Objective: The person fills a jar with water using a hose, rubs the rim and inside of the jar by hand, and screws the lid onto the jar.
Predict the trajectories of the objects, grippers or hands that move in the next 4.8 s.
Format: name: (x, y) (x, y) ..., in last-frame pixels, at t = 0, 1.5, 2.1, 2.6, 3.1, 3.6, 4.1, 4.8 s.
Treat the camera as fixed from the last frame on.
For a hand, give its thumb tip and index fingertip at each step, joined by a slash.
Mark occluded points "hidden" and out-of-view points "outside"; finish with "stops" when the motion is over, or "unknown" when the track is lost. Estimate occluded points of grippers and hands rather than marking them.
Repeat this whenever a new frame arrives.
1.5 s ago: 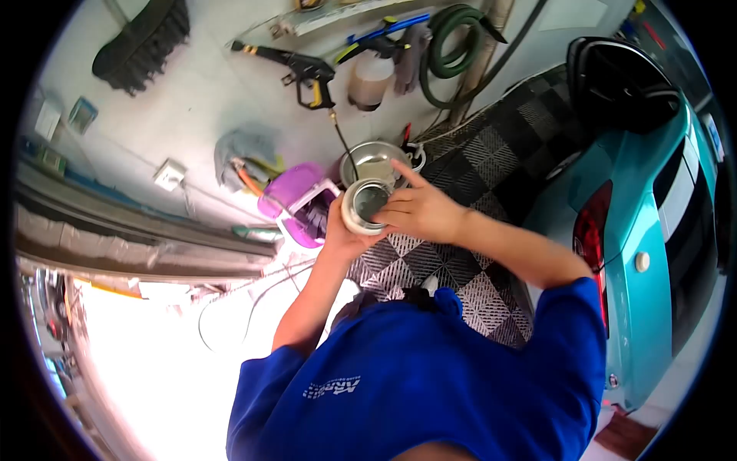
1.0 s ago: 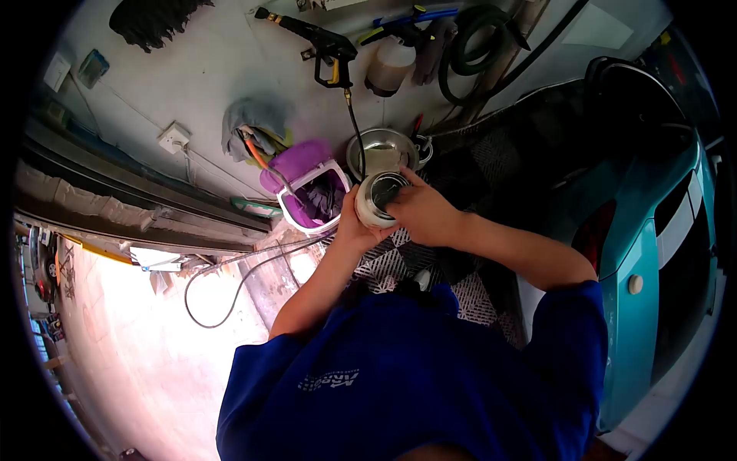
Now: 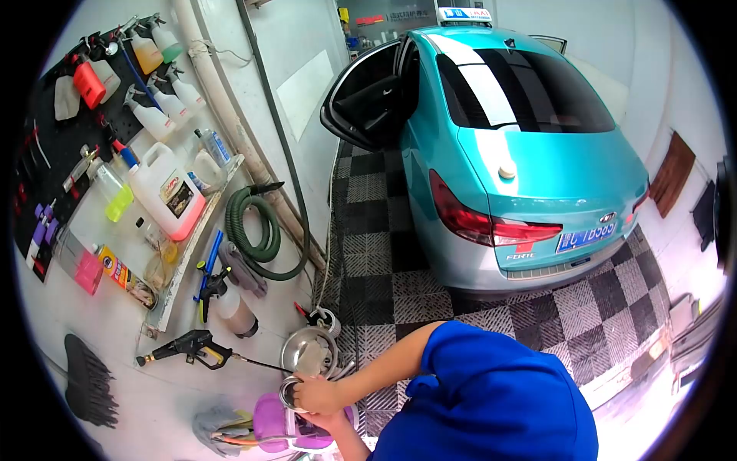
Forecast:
white jar with steel rim: (293, 393) (313, 387) (311, 382) (317, 380) (318, 382) (318, 387) (321, 383) (323, 379)
right hand: (322, 380)/(295, 379) (325, 396)/(305, 389) (317, 401)/(313, 386) (327, 397)/(314, 386) (332, 393)/(312, 387) (334, 398)/(329, 390) (342, 389)/(334, 384) (340, 377)/(339, 373)

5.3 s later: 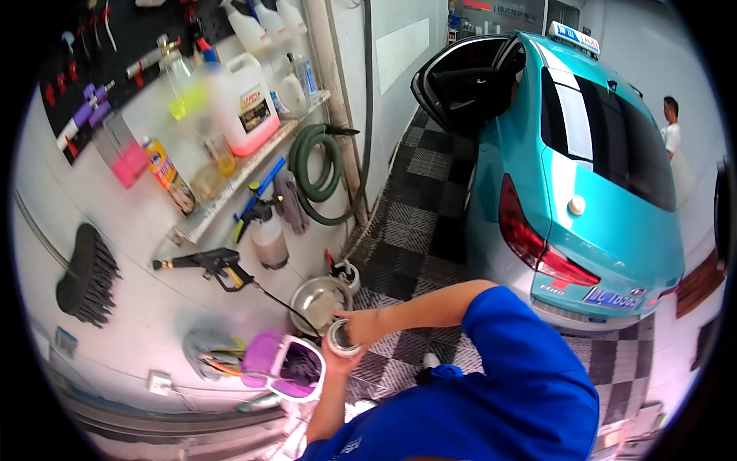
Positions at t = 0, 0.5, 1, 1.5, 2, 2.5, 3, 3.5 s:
white jar with steel rim: (342, 338) (330, 321) (335, 328) (334, 332) (349, 337) (330, 342) (351, 347) (342, 349)
left hand: (327, 329)/(345, 320) (322, 327)/(338, 312) (325, 327)/(343, 317) (325, 326)/(338, 316) (336, 326)/(356, 322) (325, 334)/(339, 326) (328, 339)/(355, 337) (320, 345)/(339, 337)
right hand: (362, 346)/(354, 339) (341, 340)/(343, 333) (352, 342)/(354, 333) (336, 347)/(338, 342) (348, 350)/(348, 344) (348, 365)/(348, 359) (373, 357)/(358, 347) (351, 363)/(347, 356)

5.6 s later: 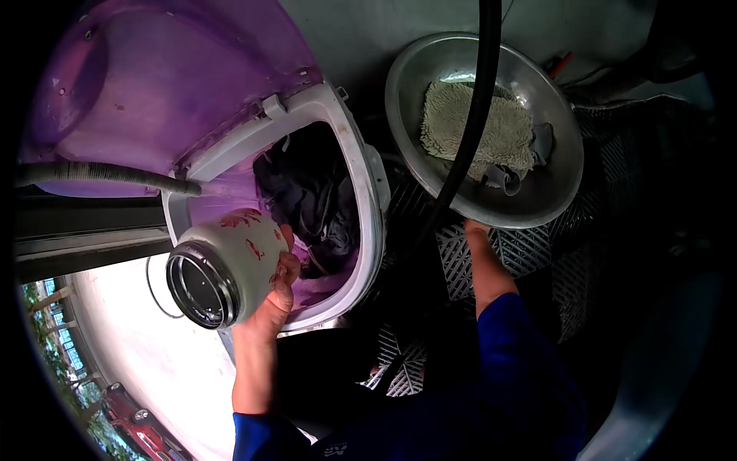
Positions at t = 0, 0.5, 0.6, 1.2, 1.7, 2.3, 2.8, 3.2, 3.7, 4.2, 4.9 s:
white jar with steel rim: (228, 269) (247, 255) (240, 257) (237, 263) (240, 262) (249, 255) (218, 247) (144, 261) (147, 288) hidden hidden
grey washer drain hose: hidden (433, 218) (417, 208) (381, 130) (364, 105) hidden hidden hidden hidden hidden hidden
left hand: (222, 249)/(255, 219) (229, 240)/(263, 219) (225, 242)/(257, 221) (228, 244)/(256, 221) (226, 246)/(259, 221) (227, 240)/(256, 219) (190, 247)/(212, 220) (133, 267)/(157, 227) (142, 279)/(170, 241) unknown
right hand: (474, 212)/(481, 201) (424, 220)/(435, 210) (407, 211)/(419, 199) (378, 144)/(382, 130) (372, 111)/(356, 99) (420, 197)/(410, 190) (302, 175)/(288, 172) (228, 173)/(224, 181) (254, 201)/(259, 195) unknown

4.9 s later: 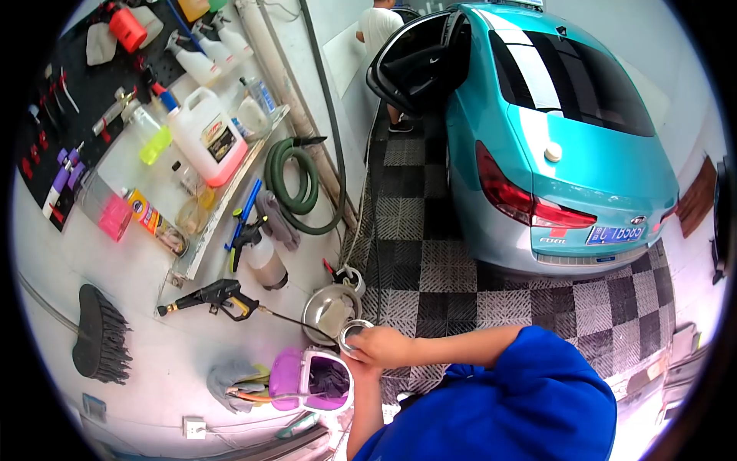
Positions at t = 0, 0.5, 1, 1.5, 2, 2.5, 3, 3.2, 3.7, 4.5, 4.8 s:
white jar with steel rim: (355, 339) (393, 320) (379, 340) (381, 329) (382, 330) (377, 334) (386, 340) (375, 336) (392, 340) (389, 337) (382, 340)
left hand: (341, 341)/(353, 329) (384, 324)/(398, 309) (371, 338)/(387, 329) (380, 326)/(388, 317) (377, 328)/(398, 321) (366, 332)/(379, 320) (369, 336)/(396, 324) (366, 346)/(379, 330) (376, 340)/(390, 326) (373, 334)/(390, 321) (372, 338)/(383, 333)
right hand: (355, 352)/(358, 346) (411, 338)/(397, 329) (396, 350)/(399, 344) (391, 346)/(388, 340) (410, 346)/(411, 337) (391, 354)/(389, 344) (410, 350)/(404, 344) (396, 359)/(394, 347) (413, 348)/(410, 340) (406, 350)/(408, 341) (391, 355)/(389, 347)

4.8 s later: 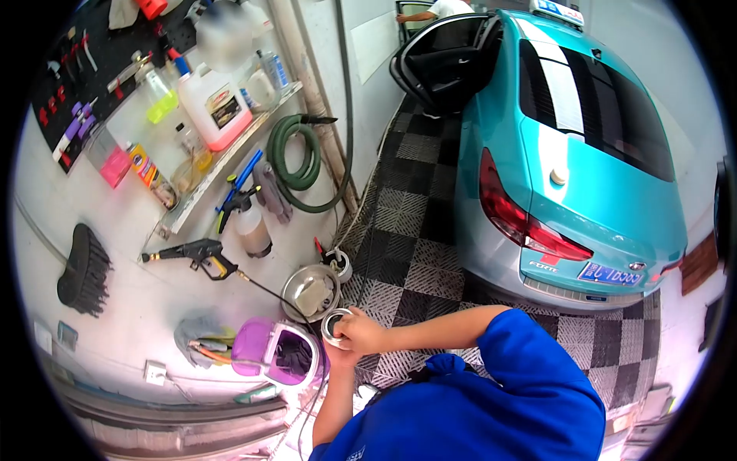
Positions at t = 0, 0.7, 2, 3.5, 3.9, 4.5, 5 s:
white jar with steel rim: (336, 327) (338, 334) (342, 321) (356, 312) (353, 324) (351, 327) (346, 322)
left hand: (328, 323)/(338, 321) (318, 332)/(334, 321) (330, 333)/(347, 318) (332, 318)/(349, 306) (327, 325)/(348, 317) (337, 319)/(354, 312) (340, 329)/(362, 314)
right hand: (338, 344)/(338, 336) (336, 349)/(340, 340) (351, 343)/(351, 331) (356, 333)/(349, 320) (354, 346)/(350, 337) (365, 346)/(360, 340) (355, 340)/(359, 335)

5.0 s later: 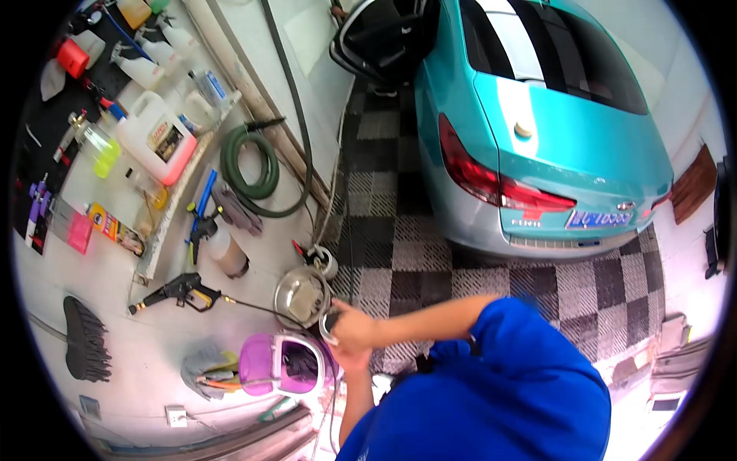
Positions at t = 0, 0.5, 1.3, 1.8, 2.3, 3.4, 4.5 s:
left hand: (327, 335)/(345, 315) (325, 331)/(337, 314) (314, 325)/(333, 312) (329, 321)/(351, 315) (309, 334)/(320, 315) (313, 335)/(329, 320) (305, 324)/(317, 306)
right hand: (344, 343)/(347, 338) (350, 343)/(357, 339) (363, 332)/(360, 327) (368, 335)/(361, 327) (335, 346)/(335, 338) (353, 351)/(342, 338) (313, 329)/(313, 323)

